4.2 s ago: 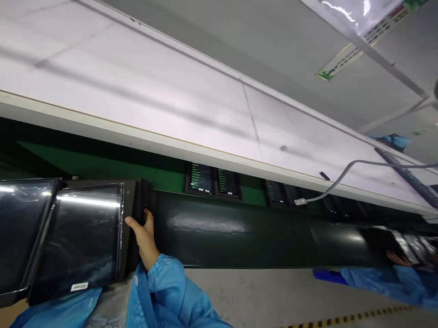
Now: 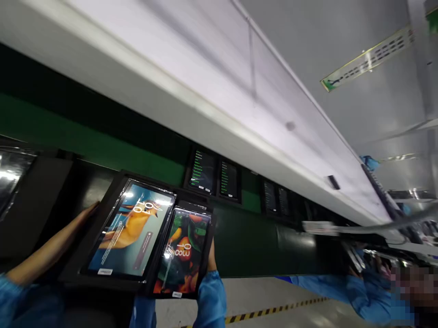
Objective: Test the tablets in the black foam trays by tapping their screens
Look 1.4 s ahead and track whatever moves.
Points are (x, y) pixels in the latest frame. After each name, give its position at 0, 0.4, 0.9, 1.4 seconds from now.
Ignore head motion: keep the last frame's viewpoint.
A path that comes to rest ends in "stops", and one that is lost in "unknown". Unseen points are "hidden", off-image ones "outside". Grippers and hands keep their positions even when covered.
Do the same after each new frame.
black foam tray with two tablets: (155, 241) (147, 251) (135, 268) (119, 290)

